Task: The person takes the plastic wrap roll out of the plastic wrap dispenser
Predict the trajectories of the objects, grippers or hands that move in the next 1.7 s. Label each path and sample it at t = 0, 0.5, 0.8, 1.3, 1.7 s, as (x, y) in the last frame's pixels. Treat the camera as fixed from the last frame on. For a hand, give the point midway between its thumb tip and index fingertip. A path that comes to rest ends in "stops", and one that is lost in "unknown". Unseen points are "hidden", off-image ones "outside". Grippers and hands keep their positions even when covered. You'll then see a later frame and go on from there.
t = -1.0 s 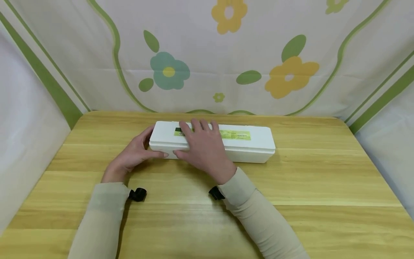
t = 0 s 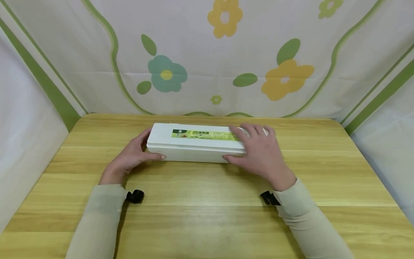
right hand: (227, 143) (232, 143) (235, 143) stops

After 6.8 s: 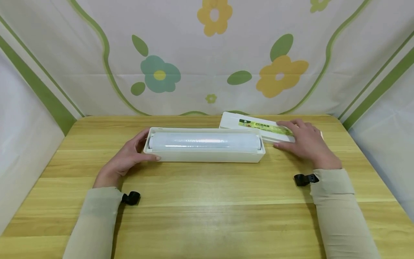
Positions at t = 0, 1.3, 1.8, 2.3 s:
right hand: (277, 133) (277, 133) (276, 127) (253, 127)

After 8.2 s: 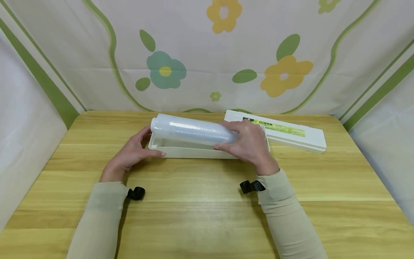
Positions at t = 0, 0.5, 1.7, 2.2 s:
plastic wrap roll: (206, 132) (205, 124) (212, 131) (224, 134)
right hand: (217, 137) (220, 130) (230, 135) (241, 138)

